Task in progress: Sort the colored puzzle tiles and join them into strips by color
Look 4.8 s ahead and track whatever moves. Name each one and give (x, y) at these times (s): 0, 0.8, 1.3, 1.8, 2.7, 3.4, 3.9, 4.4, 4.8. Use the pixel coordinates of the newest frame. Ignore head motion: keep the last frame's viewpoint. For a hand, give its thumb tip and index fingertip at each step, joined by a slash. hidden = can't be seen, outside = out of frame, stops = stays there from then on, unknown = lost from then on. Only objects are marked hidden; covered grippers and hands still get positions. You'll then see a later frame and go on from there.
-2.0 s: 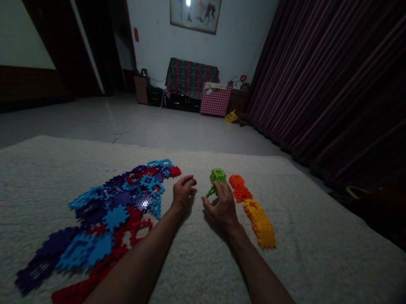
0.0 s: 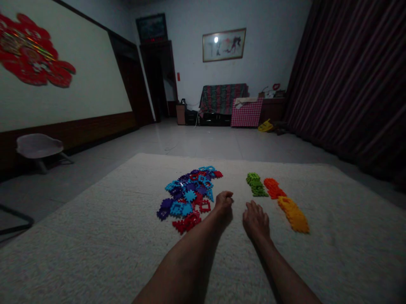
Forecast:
red open-frame tile: hidden hidden (204, 175) (232, 180) (235, 188) stops
solid red tile: (218, 175) (218, 175) (218, 175) (218, 175) (227, 177) (233, 184) (239, 190) stops
left hand: (235, 200)/(236, 195) (195, 182)/(196, 180) (199, 176)/(201, 175) (220, 178)/(222, 177) (224, 178)/(222, 180) (226, 185)/(225, 184) (207, 178)/(207, 177) (203, 181)/(206, 180) (203, 183)/(204, 183)
right hand: (248, 211)/(248, 203) (253, 203)/(250, 205) stops

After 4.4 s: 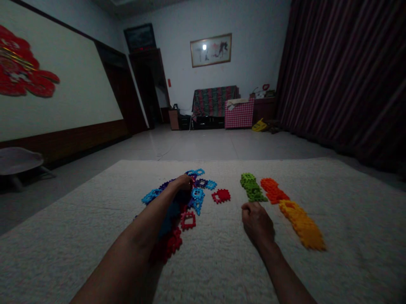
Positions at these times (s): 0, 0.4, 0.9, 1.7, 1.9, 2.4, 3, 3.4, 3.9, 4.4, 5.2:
red patterned tile: (190, 183) (190, 184) (197, 176) (233, 202) (238, 206) stops
red lattice tile: hidden hidden hidden hidden hidden hidden (191, 179) (207, 183) (209, 181) (226, 196) (226, 196)
left hand: (189, 187)/(192, 186) (187, 190)/(189, 190) (194, 177)/(196, 173) (221, 194)/(222, 194) (213, 187)/(214, 189) (191, 190)/(190, 187) (189, 178)/(188, 176) (202, 182)/(202, 181) (205, 180)/(206, 178) (203, 188)/(205, 189) (173, 215)/(180, 208)
right hand: (247, 210)/(242, 209) (247, 210)/(242, 209) (247, 210)/(242, 209) (248, 209)/(243, 206) (248, 210)/(243, 208) (249, 209)/(243, 207) (248, 209)/(243, 209) (248, 209)/(242, 209) (248, 209)/(243, 208) (247, 210)/(242, 208) (246, 220)/(240, 216)

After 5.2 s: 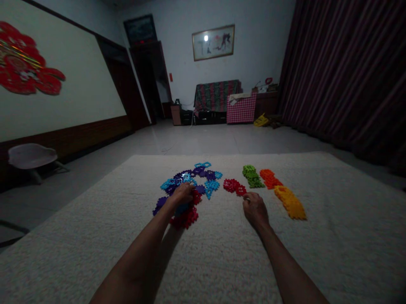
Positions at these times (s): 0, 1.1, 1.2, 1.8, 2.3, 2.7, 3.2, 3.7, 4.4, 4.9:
red open-frame tile: (195, 199) (228, 196) (231, 195) (231, 195) (231, 195) (231, 195) (231, 195) (231, 195) hidden hidden
bunch of red tiles: (186, 218) (186, 218) (186, 218) (186, 218) (177, 220) (181, 212) (193, 208) (207, 199) (225, 196) (228, 203)
solid light blue tile: (196, 190) (196, 190) (196, 190) (180, 196) (170, 200) hidden hidden hidden (181, 204) (181, 204)
right hand: (247, 201)/(243, 198) (251, 197)/(248, 191) (248, 197)/(246, 191) (238, 200)/(235, 193) (179, 228)/(185, 198) (184, 218)/(185, 198) (195, 211)/(194, 201) (206, 200)/(205, 198) (230, 192)/(230, 184) (191, 205)/(187, 199)

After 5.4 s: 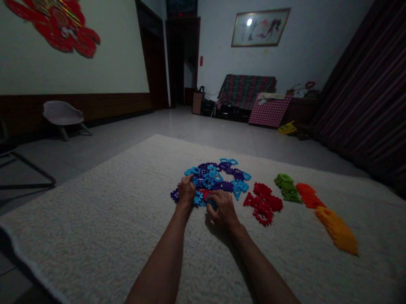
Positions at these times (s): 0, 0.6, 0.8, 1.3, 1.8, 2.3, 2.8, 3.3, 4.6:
bunch of red tiles: (261, 210) (261, 210) (261, 210) (261, 210) (261, 210) (264, 209) (266, 211) (262, 213) (269, 225)
red puzzle tile: (206, 195) (203, 192) (204, 191) (221, 187) (279, 208) (278, 204) (280, 209) (275, 210) hidden
left hand: (189, 182)/(195, 176) (189, 182)/(193, 175) (189, 181)/(193, 175) (198, 182)/(203, 176) (231, 188)/(236, 184) (263, 185)/(263, 179) (271, 196)/(271, 197) (269, 195)/(268, 194) (274, 189)/(270, 195)
right hand: (210, 203)/(207, 199) (203, 198)/(202, 193) (205, 197)/(203, 194) (217, 185)/(218, 186) (280, 206)/(278, 203) (276, 211)/(281, 202) (276, 210)/(282, 201) (273, 214)/(274, 201) (297, 206)/(290, 202)

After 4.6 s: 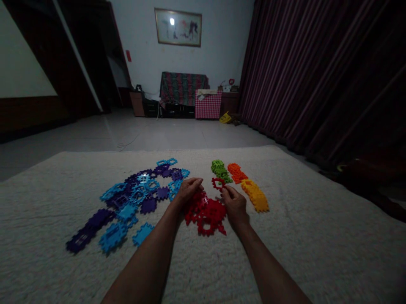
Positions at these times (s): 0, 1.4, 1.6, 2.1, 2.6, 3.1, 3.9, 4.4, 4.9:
red open-frame tile: (218, 183) (223, 197) (223, 197) (227, 192) stops
solid red tile: hidden hidden hidden hidden hidden (203, 199) (204, 201) (207, 195) (216, 185)
left hand: (203, 180)/(203, 186) (203, 181)/(202, 180) (203, 182)/(203, 181) (202, 182)/(202, 181) (194, 191)/(197, 188) (196, 194)/(199, 197) (197, 194)/(199, 195) (197, 194)/(200, 192) (198, 196)/(201, 196)
right hand: (224, 189)/(221, 186) (223, 194)/(227, 192) (218, 198)/(226, 192) (224, 192)/(229, 183) (225, 192)/(224, 188) (215, 195)/(212, 192) (211, 197)/(206, 195) (216, 194)/(211, 187) (222, 191)/(219, 186)

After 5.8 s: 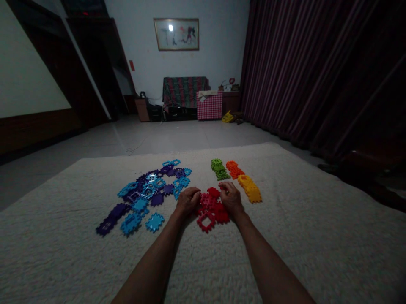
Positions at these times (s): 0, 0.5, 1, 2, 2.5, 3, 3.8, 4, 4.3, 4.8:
solid red tile: (214, 193) (214, 193) (214, 193) (214, 194) (225, 185) stops
left hand: (198, 193)/(202, 195) (199, 194)/(202, 195) (200, 191)/(203, 192) (200, 190)/(204, 191) (200, 190)/(203, 192) (200, 191)/(203, 193) (200, 191)/(204, 193) (200, 190)/(204, 192) (200, 191)/(204, 192) (195, 186)/(199, 182)
right hand: (224, 192)/(218, 188) (217, 194)/(215, 191) (218, 196)/(216, 192) (219, 199)/(216, 194) (227, 189)/(226, 181) (228, 189)/(225, 181) (222, 189)/(224, 179) (221, 188)/(227, 177) (224, 188)/(227, 178) (222, 197)/(219, 190)

